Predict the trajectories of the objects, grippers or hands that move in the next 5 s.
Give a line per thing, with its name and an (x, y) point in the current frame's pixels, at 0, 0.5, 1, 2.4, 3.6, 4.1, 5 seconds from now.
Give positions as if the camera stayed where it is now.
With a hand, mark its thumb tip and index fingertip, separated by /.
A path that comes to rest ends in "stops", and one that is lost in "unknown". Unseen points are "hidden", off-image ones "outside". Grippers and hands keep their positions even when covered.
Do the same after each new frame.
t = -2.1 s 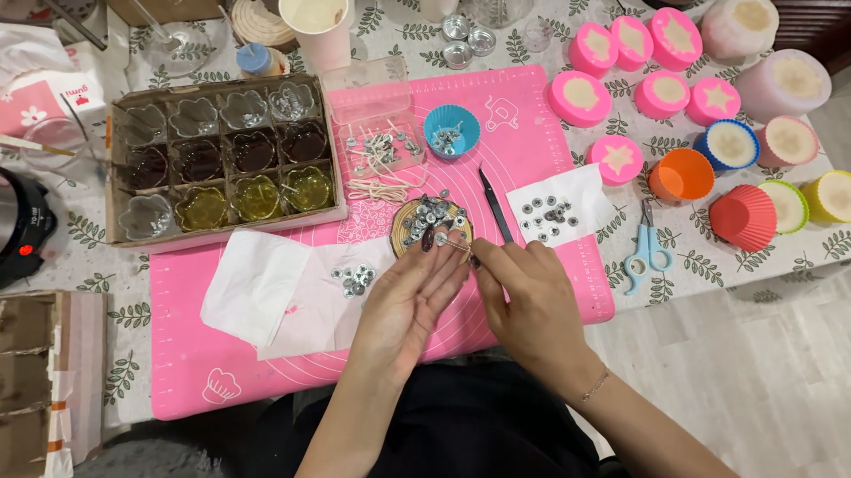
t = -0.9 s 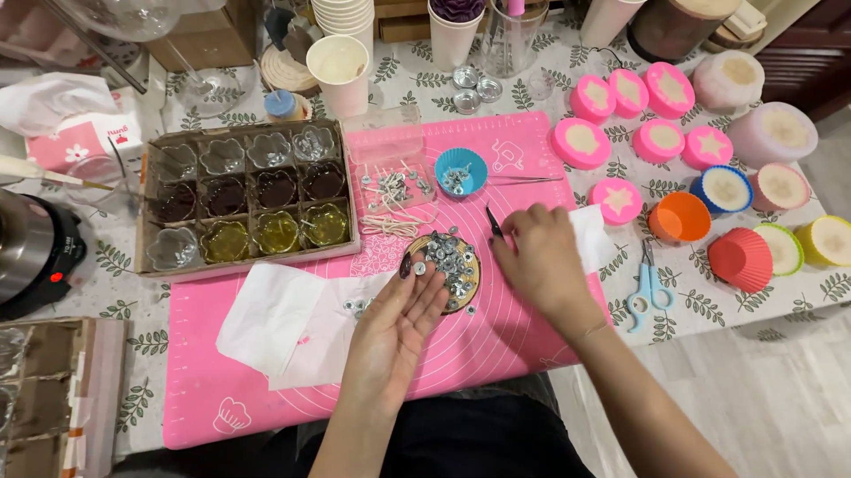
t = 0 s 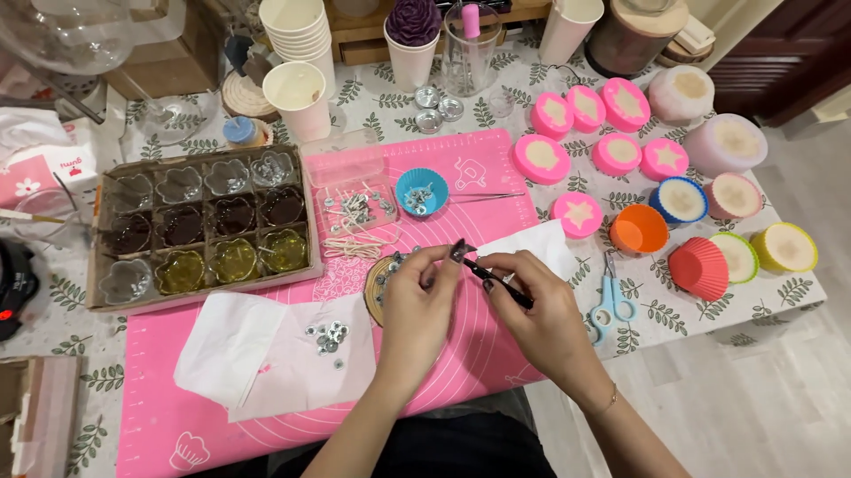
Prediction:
black tweezers: (497, 281) (519, 268) (502, 172) outside (474, 124) (433, 274) (377, 304)
thin silver tweezers: (485, 197) (485, 197) (480, 191) outside hidden hidden hidden
left hand: (458, 259)/(459, 256) (449, 229)/(443, 226) (448, 240)/(449, 228) (312, 238)/(328, 219) (363, 241)/(376, 222) (365, 286)/(379, 275) (332, 297)/(356, 274)
right hand: (490, 288)/(486, 262) (515, 275)/(511, 260) (502, 197)/(505, 174) outside (499, 155)/(487, 152) (455, 285)/(434, 278) (407, 304)/(393, 278)

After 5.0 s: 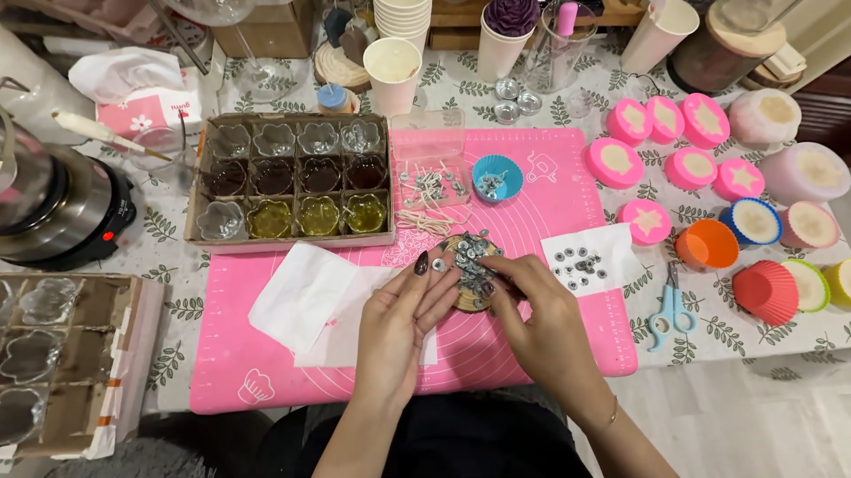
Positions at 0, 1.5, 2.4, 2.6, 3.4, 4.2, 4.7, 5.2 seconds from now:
black tweezers: (497, 278) (482, 283) (482, 282) (482, 281) (505, 296) (482, 293) (433, 292) (450, 302)
folded white tissue: (300, 295) (300, 295) (300, 295) (300, 295) (300, 295) (303, 290) (401, 285) (438, 278)
small metal wick tab: (437, 264) (449, 273) (453, 271) (454, 271) hidden hidden (412, 276) hidden
left hand: (420, 271)/(439, 254) (433, 278)/(460, 271) (440, 278)/(462, 273) (441, 279)/(463, 273) (463, 279)/(459, 258) (292, 302)/(254, 286) (352, 292)/(369, 277) (415, 293)/(417, 262)
right hand: (494, 288)/(484, 262) (498, 294)/(490, 273) (504, 299)/(494, 276) (503, 299)/(492, 274) (487, 290)/(484, 273) (483, 292)/(475, 283) (442, 299)/(436, 288) (459, 303)/(454, 285)

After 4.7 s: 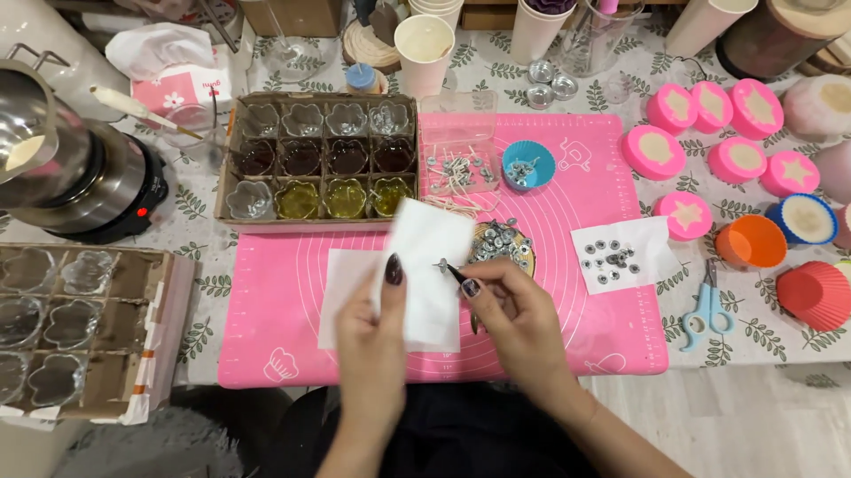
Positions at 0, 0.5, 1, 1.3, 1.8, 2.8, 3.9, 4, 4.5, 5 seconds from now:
black tweezers: (463, 281) (481, 293) (511, 301) (508, 300) (490, 291) (491, 292) (502, 281) (496, 271) (573, 272) (556, 319)
folded white tissue: (428, 272) (468, 267) (468, 261) (460, 265) (459, 245) (458, 247) (450, 258) (452, 258) (480, 268) (495, 279)
small metal wick tab: (441, 264) hidden hidden hidden hidden (468, 244) (433, 253) (434, 253) (465, 260) (485, 271)
left hand: (382, 276)/(398, 263) (445, 282)/(447, 250) (447, 265)/(438, 233) (452, 266)/(431, 228) (452, 268)/(426, 222) (451, 283)/(426, 228) (414, 260)/(442, 264) (415, 262)/(444, 263) (449, 266)/(474, 272) (466, 271)/(486, 288)
right hand: (472, 289)/(466, 278) (490, 294)/(486, 275) (486, 287)/(483, 274) (487, 284)/(484, 268) (480, 280)/(475, 272) (492, 274)/(483, 267) (495, 281)/(488, 257) (503, 288)/(492, 264) (558, 277)/(526, 260) (522, 308)/(517, 289)

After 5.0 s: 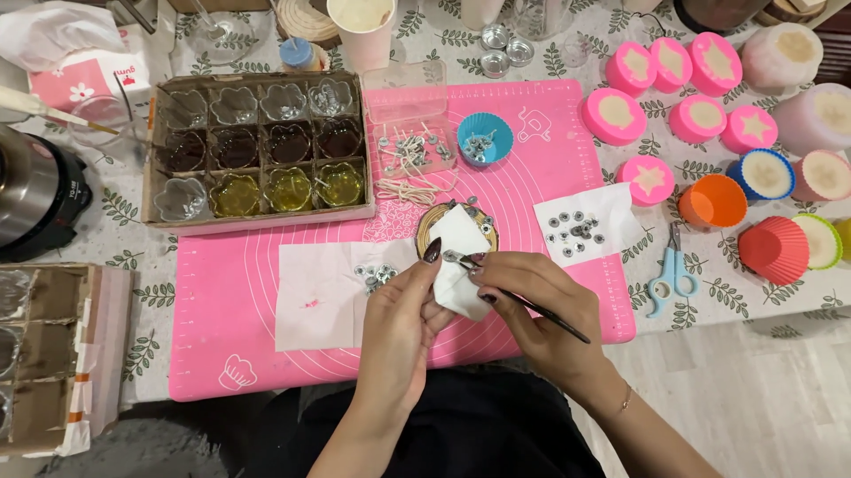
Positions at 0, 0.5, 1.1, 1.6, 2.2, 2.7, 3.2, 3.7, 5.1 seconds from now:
black tweezers: (524, 300) (521, 308) (517, 293) (520, 275) (490, 259) (451, 290) (452, 319) (494, 261) (490, 264)
folded white tissue: (460, 263) (453, 263) (446, 268) (413, 268) (395, 264) (333, 262) (274, 280) (425, 272) (423, 263)
small metal wick tab: (449, 255) (446, 259) (439, 257) (413, 260) (397, 258) (411, 259) (410, 277) stops
left hand: (429, 258)/(451, 273) (430, 258)/(450, 260) (423, 259)/(442, 258) (396, 262)/(407, 256) (380, 262)/(386, 251) (314, 270)/(322, 255) (236, 285)/(258, 266) (390, 283)/(427, 269) (388, 263)/(414, 247)
right hand: (489, 291)/(481, 272) (482, 299)/(476, 282) (481, 290)/(470, 277) (491, 269)/(479, 258) (466, 260)/(447, 247) (447, 291)/(432, 273) (446, 329)/(428, 296) (483, 266)/(467, 261) (478, 266)/(467, 239)

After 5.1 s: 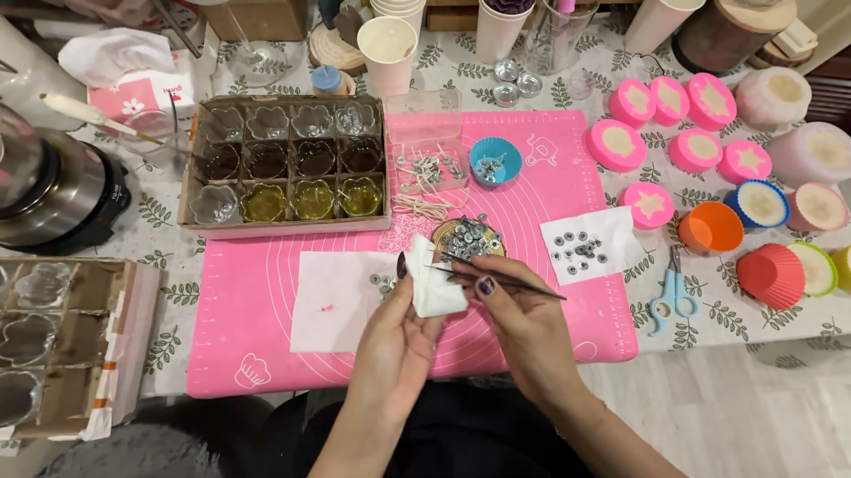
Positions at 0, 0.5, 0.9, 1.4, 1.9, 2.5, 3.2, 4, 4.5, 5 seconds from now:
black tweezers: (497, 281) (470, 315) (578, 235) (562, 234) (527, 264) (528, 274) (530, 270) (557, 250) (558, 254) (549, 261)
folded white tissue: (433, 279) (418, 284) (346, 262) (381, 302) (435, 368) (432, 359) (430, 339) (442, 334) (449, 337) (406, 310)
small metal wick tab: hidden hidden hidden (504, 244) (463, 292) (453, 277) (457, 281) (491, 267) (499, 273) (476, 278)
left hand: (401, 277)/(425, 264) (406, 281)/(418, 275) (327, 264)/(339, 250) (362, 281)/(373, 255) (445, 288)/(468, 285) (436, 287)/(453, 285) (441, 284)/(455, 276) (431, 311)/(448, 271) (438, 310)/(462, 268) (378, 273)/(389, 250)
right hand: (486, 282)/(476, 258) (454, 316)/(448, 294) (557, 235)/(549, 219) (548, 231)/(537, 232) (525, 263)/(502, 268) (506, 278)/(491, 269) (510, 274)/(495, 268) (553, 248)/(526, 252) (561, 252)/(539, 256) (537, 263)/(512, 265)

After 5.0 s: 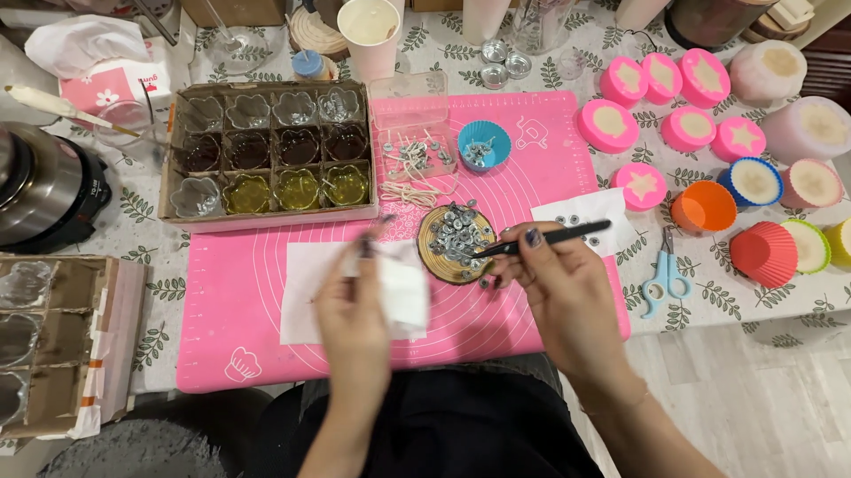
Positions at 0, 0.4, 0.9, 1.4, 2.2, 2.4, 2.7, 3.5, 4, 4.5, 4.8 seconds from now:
black tweezers: (543, 239) (434, 350) (530, 284) (534, 280) (545, 252) (545, 287) (534, 286) (555, 238) (620, 262) (624, 261) (558, 287)
folded white tissue: (399, 292) (301, 283) (367, 266) (394, 293) (435, 315) (428, 314) (430, 316) (459, 312) (457, 306) (449, 306) (440, 313)
small metal wick tab: (469, 258) (409, 299) (414, 299) hidden hidden hidden hidden hidden hidden hidden hidden
small metal wick tab: hidden hidden hidden (483, 267) (462, 262) (458, 261) (460, 266) (494, 251) (560, 251) stops
left hand: (370, 255)/(381, 232) (278, 272)/(266, 223) (357, 268)/(340, 231) (381, 280)/(389, 248) (445, 266)/(466, 255) (440, 268)/(461, 254) (443, 269)/(463, 259) (477, 266)/(477, 243) (478, 259)/(484, 252) (467, 259)/(481, 260) (451, 260)/(469, 258)
right hand: (530, 241)/(505, 244) (449, 357)/(419, 326) (514, 292)/(510, 275) (515, 282)/(514, 270) (529, 253)/(520, 245) (523, 286)/(525, 267) (511, 289)/(510, 269) (558, 237)/(544, 238) (605, 258)/(599, 252) (613, 259)/(599, 250) (534, 284)/(532, 269)

